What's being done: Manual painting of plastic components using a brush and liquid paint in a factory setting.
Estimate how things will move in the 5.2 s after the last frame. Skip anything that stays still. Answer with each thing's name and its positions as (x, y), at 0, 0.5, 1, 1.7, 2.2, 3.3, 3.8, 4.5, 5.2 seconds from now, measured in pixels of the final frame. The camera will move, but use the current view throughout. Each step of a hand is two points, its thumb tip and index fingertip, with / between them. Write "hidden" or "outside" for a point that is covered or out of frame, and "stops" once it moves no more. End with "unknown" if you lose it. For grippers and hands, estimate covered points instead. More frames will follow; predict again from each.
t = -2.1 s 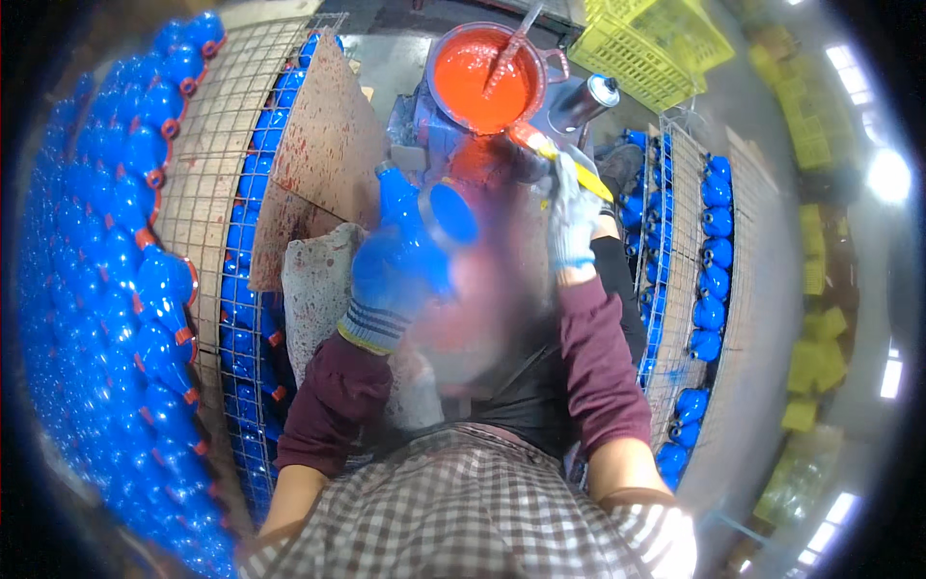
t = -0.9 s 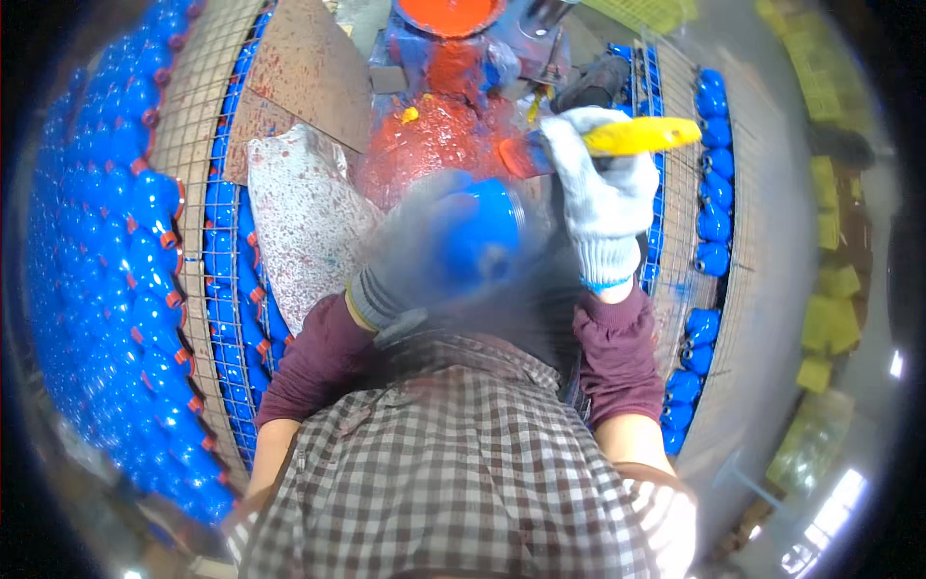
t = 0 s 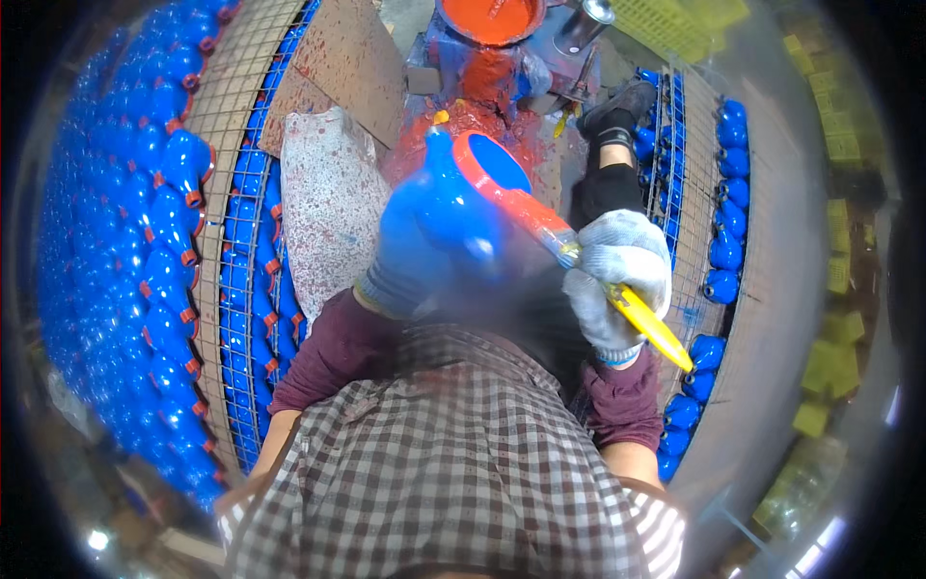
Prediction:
yellow-handled paintbrush: (596, 278) (598, 179) (578, 140) (546, 164) (621, 161) (547, 179) (581, 212) (652, 79) (580, 73)
blue plastic spouted housing: (463, 200) (451, 205) (488, 244) (494, 250) (498, 246) (470, 239) (460, 185) (445, 110) (444, 109)
black aerosol spray can: (584, 25) (584, 25) (584, 25) (584, 25) (584, 25) (584, 25) (584, 25) (584, 25) (542, 87)
left hand: (424, 178)/(483, 170) (446, 197)/(485, 177) (490, 259)/(499, 195) (467, 256)/(466, 229) (514, 270)/(529, 219) (504, 237)/(511, 213) (437, 177)/(475, 169) (417, 89)/(449, 87) (433, 100)/(444, 96)
right hand: (571, 274)/(588, 256) (626, 183)/(625, 163) (541, 143)/(556, 134) (559, 213)/(550, 172) (611, 145)/(609, 139) (532, 235)/(557, 192) (605, 222)/(571, 212) (624, 75)/(636, 68) (533, 95)/(561, 65)

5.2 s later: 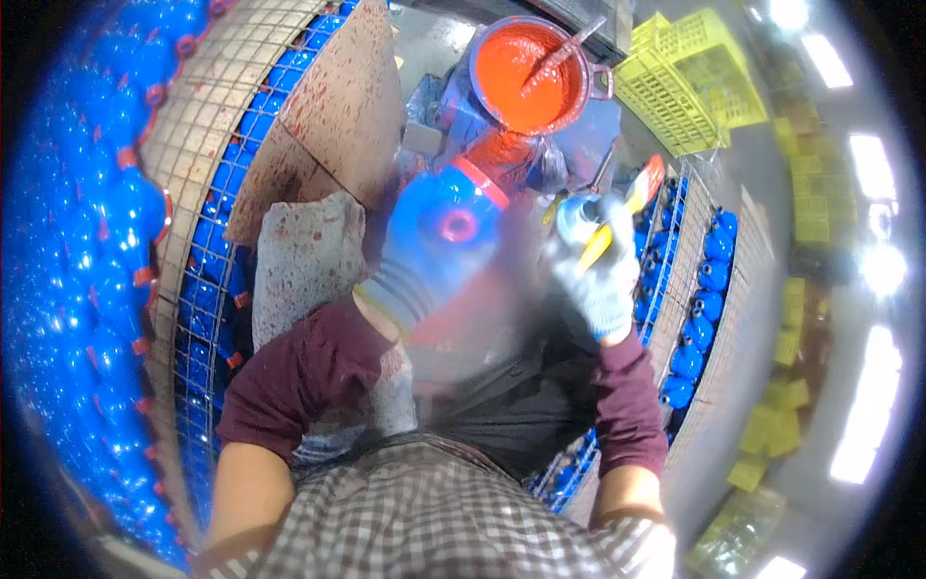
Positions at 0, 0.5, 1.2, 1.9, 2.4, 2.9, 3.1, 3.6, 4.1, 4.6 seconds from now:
yellow-handled paintbrush: (621, 217) (613, 316) (674, 149) (658, 325) (602, 409) (590, 411) (588, 392) (600, 340) (587, 329) (652, 336)
blue plastic spouted housing: (454, 211) (457, 219) (448, 217) (469, 270) (495, 364) (499, 357) (492, 345) (262, 219) (142, 163) hidden
black aerosol spray can: (576, 224) (562, 333) (626, 144) (622, 137) stops
left hand: (447, 203)/(456, 189) (431, 183)/(465, 186) (419, 183)/(453, 183) (454, 242)/(488, 238) (510, 376)/(520, 332) (505, 340)/(523, 331) (506, 361)/(517, 314) (222, 211)/(268, 149) (179, 151)/(142, 125) (231, 153)/(215, 95)
right hand: (562, 227)/(603, 201) (522, 352)/(554, 325) (616, 136)/(664, 131) (656, 333)/(666, 319) (589, 411)/(606, 400) (579, 411)/(595, 405) (579, 402)/(596, 396) (609, 355)/(607, 337) (597, 340)/(596, 328) (664, 346)/(662, 330)

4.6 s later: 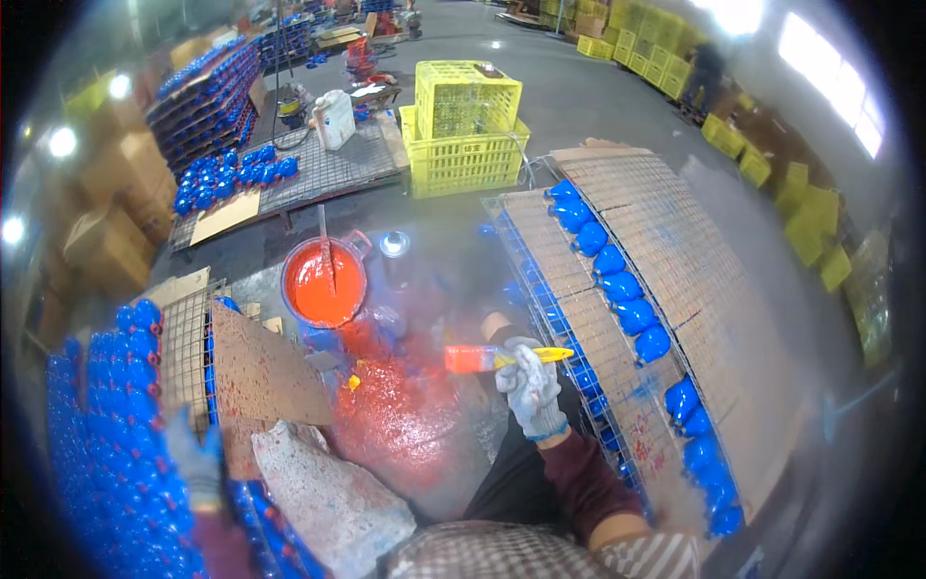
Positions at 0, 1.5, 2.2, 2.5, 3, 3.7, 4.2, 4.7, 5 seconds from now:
yellow-handled paintbrush: (506, 358) (352, 366) (343, 363) (351, 350) (352, 343) (349, 343) (350, 373) (374, 431) (448, 483)
left hand: (213, 433)/(186, 409) (219, 395)/(219, 386) (201, 400)/(206, 386) (205, 393)/(209, 379) (202, 397)/(205, 385) (200, 407)/(201, 396) (224, 392)/(219, 396) (239, 360)/(219, 333) (381, 508)/(373, 481)
right hand: (523, 354)/(513, 346) (347, 349)/(337, 365) (345, 340)/(338, 352) (347, 323)/(341, 334) (341, 318)/(337, 328) (334, 327)/(331, 333) (349, 362)/(345, 378) (384, 433)/(383, 431) (463, 493)/(450, 471)

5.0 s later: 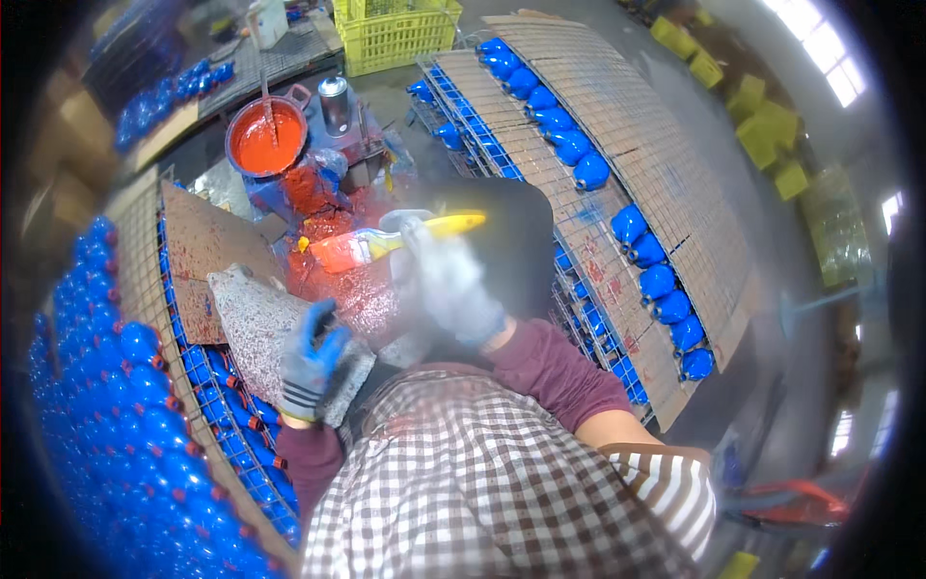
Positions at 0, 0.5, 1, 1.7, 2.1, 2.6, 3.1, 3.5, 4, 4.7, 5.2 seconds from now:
yellow-handled paintbrush: (396, 240) (506, 194) (582, 181) (381, 115) (308, 148) (331, 152) (370, 176) (401, 213) (408, 243) (398, 187) (359, 189)
blue plastic spouted housing: (590, 172) (590, 172) (590, 172) (352, 230) (258, 253) (251, 263) (338, 273) (333, 268) (317, 271) (322, 283) (352, 287)
left hand: (339, 333)/(328, 306) (365, 364)/(360, 335) (342, 324)/(328, 294) (333, 247)/(358, 197) (236, 281)/(264, 250) (230, 286)/(262, 243) (373, 289)/(323, 253) (375, 282)/(313, 251) (307, 277)/(329, 249) (343, 288)/(338, 259) (373, 299)/(341, 260)
right hand: (413, 245)/(398, 230) (497, 213)/(487, 197) (575, 200)/(571, 188) (398, 117)/(382, 117) (302, 142)/(302, 145) (332, 138)/(328, 151) (347, 194)/(350, 179) (370, 230)/(375, 215) (390, 257)/(391, 242) (403, 177)/(396, 172) (347, 209)/(348, 198)

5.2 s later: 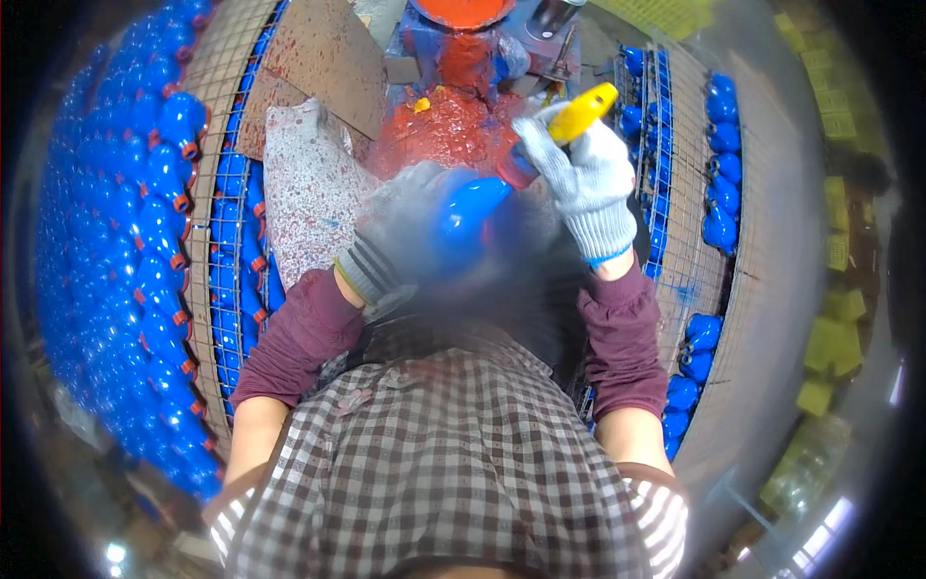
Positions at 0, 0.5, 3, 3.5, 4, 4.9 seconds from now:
yellow-handled paintbrush: (557, 130) (543, 162) (598, 131) (594, 5) (527, 91) (535, 96)
blue plastic spouted housing: (466, 220) (459, 227) (413, 98) (401, 97) (414, 93) (410, 92)
black aerosol spray can: (553, 14) (553, 14) (553, 14) (566, 11) (503, 122) (506, 133)
left hand: (471, 239)/(470, 175) (464, 245)/(445, 198) (400, 76)/(425, 71) (359, 80)/(404, 77) (376, 82)/(420, 75) (370, 76)/(414, 73)
right hand: (528, 139)/(537, 128) (525, 194)/(545, 162) (590, 144)/(611, 120) (553, 0)/outside (486, 130)/(498, 107) (483, 158)/(480, 118)

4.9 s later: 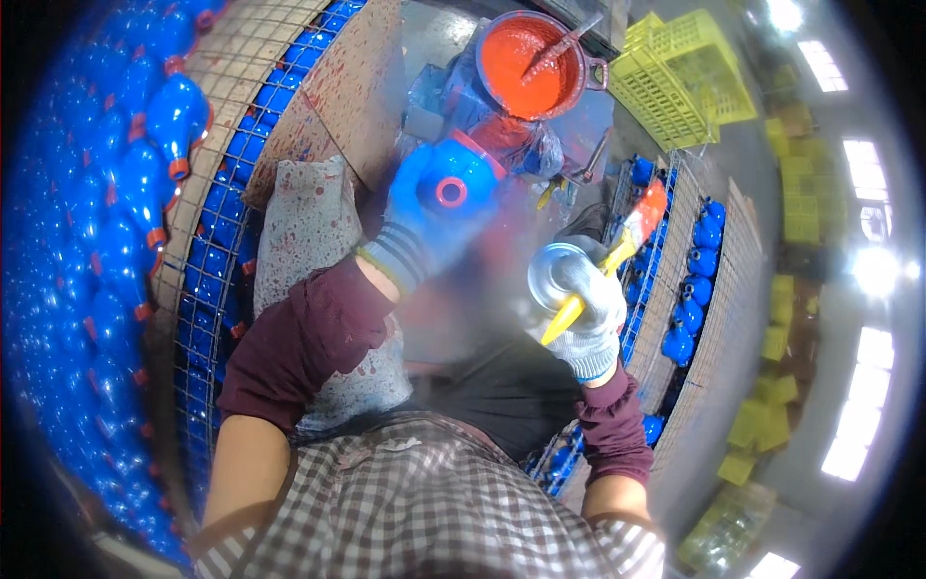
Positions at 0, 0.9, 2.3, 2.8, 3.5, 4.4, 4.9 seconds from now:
yellow-handled paintbrush: (608, 263) (671, 166) (582, 275) (559, 305) (687, 325) (677, 319) (714, 350)
blue plastic spouted housing: (454, 179) (452, 185) (365, 108) (211, 57) hidden (242, 36) (242, 36)
blue plastic spouted housing: (677, 343) (677, 343) (677, 343) (677, 343) (684, 350) (678, 335) (606, 381)
black aerosol spray can: (560, 281) (608, 122) stops
left hand: (418, 147)/(462, 155) (434, 161)/(460, 161) (335, 86)/(363, 63) (236, 46)/(200, 38) (213, 162)/(201, 124) (222, 255)/(217, 219) (598, 366)/(595, 302)
right hand: (531, 300)/(554, 273) (667, 167)/(676, 154) (584, 289)/(582, 286) (561, 313)/(562, 301) (666, 318)/(677, 313) (669, 328)/(670, 323) (653, 386)/(697, 379)

